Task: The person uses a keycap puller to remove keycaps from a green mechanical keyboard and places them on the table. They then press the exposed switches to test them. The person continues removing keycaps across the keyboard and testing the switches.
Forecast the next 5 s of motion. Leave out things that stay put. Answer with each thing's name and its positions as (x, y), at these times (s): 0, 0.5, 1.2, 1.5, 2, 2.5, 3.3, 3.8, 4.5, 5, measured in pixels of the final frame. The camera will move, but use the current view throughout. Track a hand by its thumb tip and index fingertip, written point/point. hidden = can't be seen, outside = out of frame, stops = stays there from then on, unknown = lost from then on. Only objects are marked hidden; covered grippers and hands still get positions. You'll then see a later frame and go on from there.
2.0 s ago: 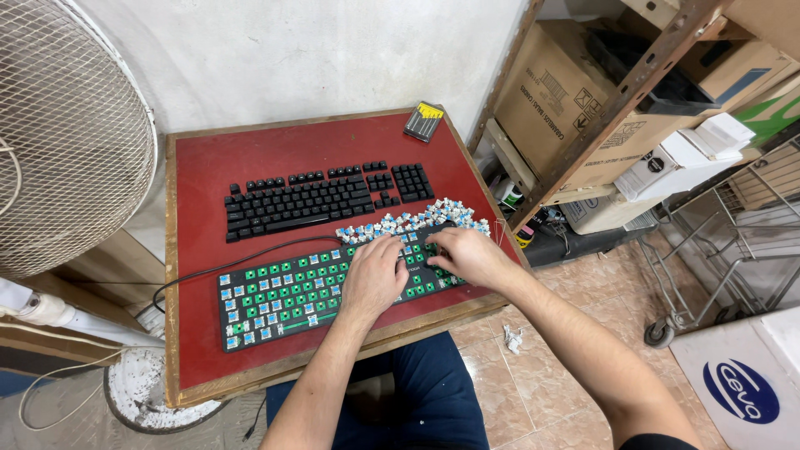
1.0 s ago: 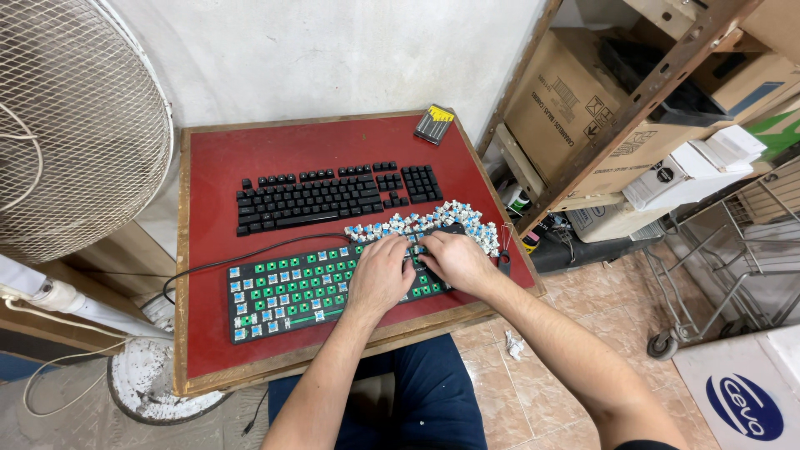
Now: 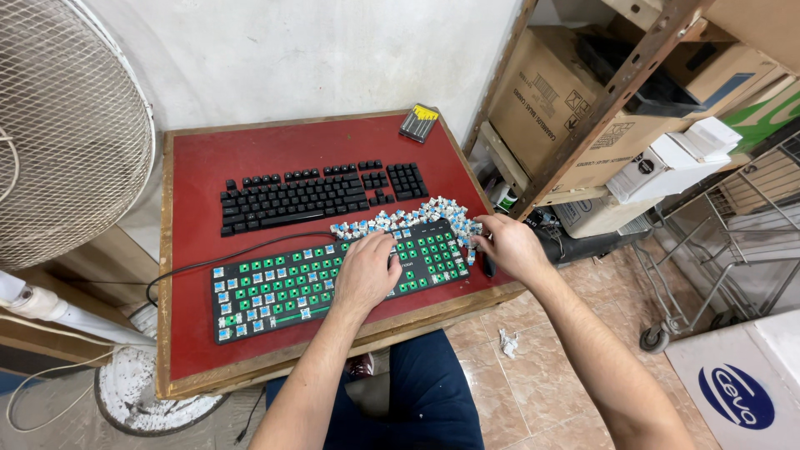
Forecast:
right hand: (477, 238)/(477, 219) (446, 247)/(446, 228) (413, 241)/(413, 224) (413, 240)/(413, 225) (414, 239)/(413, 226) (412, 239)/(415, 225) (412, 243)/(414, 228) stops

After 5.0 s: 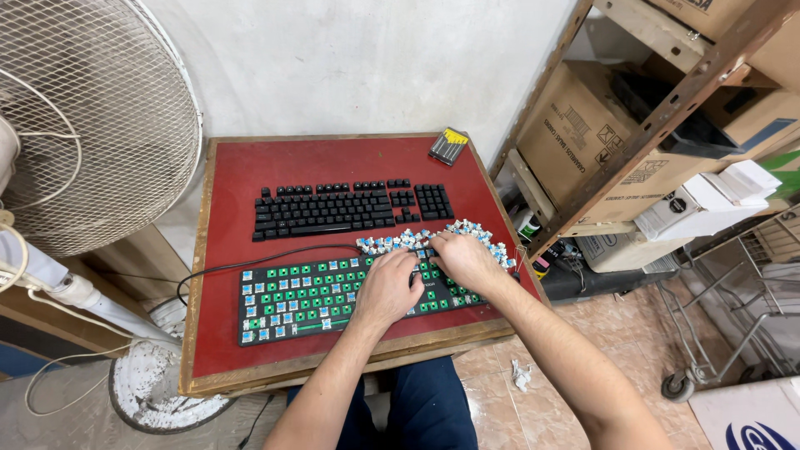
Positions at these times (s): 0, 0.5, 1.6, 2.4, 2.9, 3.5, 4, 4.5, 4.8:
blue and white keyboard switch: (431, 251) (431, 249) (435, 250) (447, 233) (486, 232) hidden hidden hidden hidden
blue and white keyboard switch: hidden hidden (421, 253) (421, 253) (421, 253) (420, 252) (431, 240) (488, 233) hidden
right hand: (436, 262)/(438, 252) (434, 258)/(435, 247) (434, 258)/(435, 246) (449, 244)/(449, 232) (486, 240)/(485, 227) (423, 260)/(423, 245) (433, 248)/(436, 238) (488, 240)/(487, 229) (441, 251)/(440, 235)

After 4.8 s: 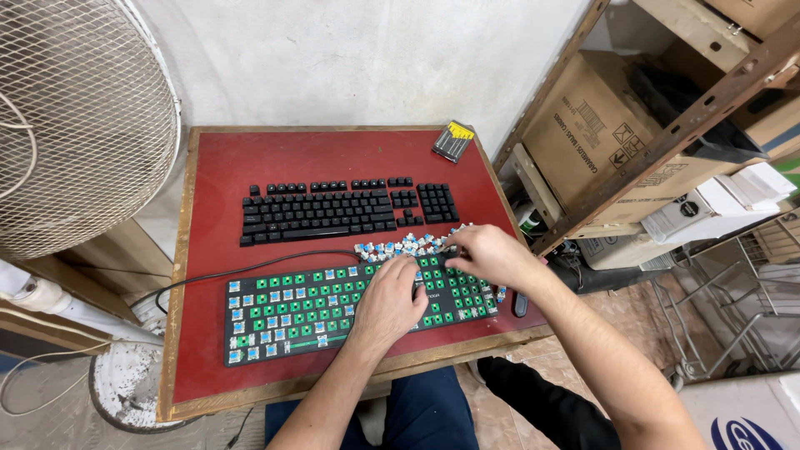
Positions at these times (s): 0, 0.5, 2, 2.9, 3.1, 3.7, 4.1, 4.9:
blue and white keyboard switch: hidden (421, 271) (485, 251) hidden hidden hidden hidden hidden
blue and white keyboard switch: hidden hidden hidden (416, 287) (422, 275) (499, 252) hidden hidden
left hand: (422, 288)/(419, 268) (413, 295)/(412, 248) (411, 292)/(415, 258) (400, 279)/(411, 258) (400, 279)/(411, 259) (403, 279)/(414, 260) (393, 278)/(404, 265) (379, 288)/(383, 278)
right hand: (448, 261)/(446, 243) (421, 283)/(425, 270) (480, 262)/(478, 246) (426, 295)/(430, 286) (427, 284)/(427, 274) (503, 255)/(500, 241) (461, 276)/(449, 256) (405, 308)/(405, 297)

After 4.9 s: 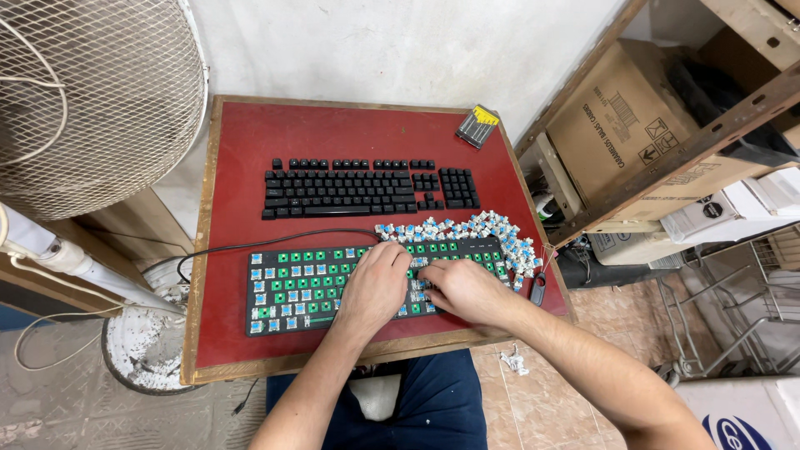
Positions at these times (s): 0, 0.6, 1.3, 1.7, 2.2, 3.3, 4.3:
blue and white keyboard switch: (424, 284) (496, 244) (521, 231) hidden hidden hidden hidden
blue and white keyboard switch: hidden (423, 263) (423, 263) (423, 263) (422, 261) (493, 228) hidden
right hand: (429, 293)/(428, 282) (501, 253)/(495, 236) (522, 236)/(515, 215) (461, 271)/(448, 254) (425, 269)/(419, 251) (495, 236)/(494, 219) (427, 303)/(423, 286)

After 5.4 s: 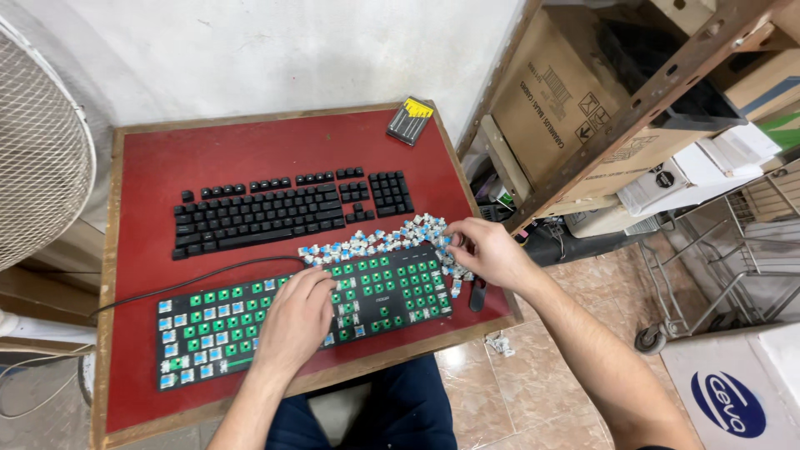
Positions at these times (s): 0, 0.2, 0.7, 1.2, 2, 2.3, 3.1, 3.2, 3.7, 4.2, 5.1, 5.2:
blue and white keyboard switch: (446, 243) (461, 228) (460, 239) hidden hidden hidden hidden hidden hidden hidden hidden hidden
blue and white keyboard switch: (360, 331) (360, 331) (360, 331) (369, 319) (384, 300) (436, 257) hidden hidden hidden hidden hidden hidden
left hand: (329, 296)/(334, 284) (326, 297)/(335, 284) (330, 296)/(336, 288) (330, 291)/(337, 282) (329, 292)/(336, 283) (328, 293)/(336, 284) (334, 290)/(339, 283) (336, 291)/(341, 280) (320, 299)/(329, 288) (338, 312)/(339, 308) (314, 325)/(311, 311) (316, 324)/(311, 313)
right hand: (451, 250)/(446, 233) (466, 234)/(462, 224) (465, 250)/(457, 229) (375, 340)/(369, 315) (394, 308)/(386, 289) (440, 264)/(438, 245) (416, 258)/(414, 233) (386, 280)/(384, 254) (333, 289)/(338, 293) (336, 290)/(336, 288) (353, 290)/(356, 285) (353, 291)/(356, 288)

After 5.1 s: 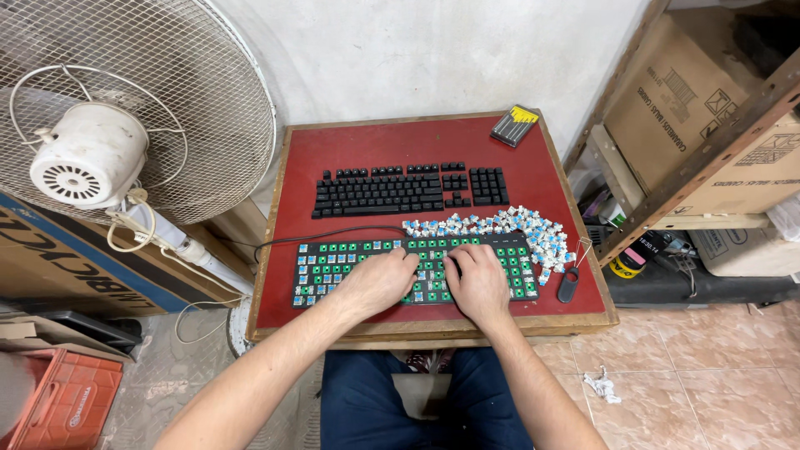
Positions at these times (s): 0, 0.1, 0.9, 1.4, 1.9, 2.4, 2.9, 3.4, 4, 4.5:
blue and white keyboard switch: hidden hidden hidden (409, 263) (368, 230) (364, 231) (364, 231) (364, 231) (364, 231) hidden
blue and white keyboard switch: hidden hidden hidden hidden (379, 267) (378, 268) (379, 267) (378, 265) (378, 233) hidden
left hand: (411, 278)/(409, 268) (412, 278)/(409, 270) (416, 275)/(412, 275) (410, 267)/(400, 260) (371, 236)/(368, 224) (372, 275)/(367, 261) (376, 275)/(369, 264) (376, 273)/(366, 266) (379, 243)/(374, 229) (397, 255)/(392, 241)

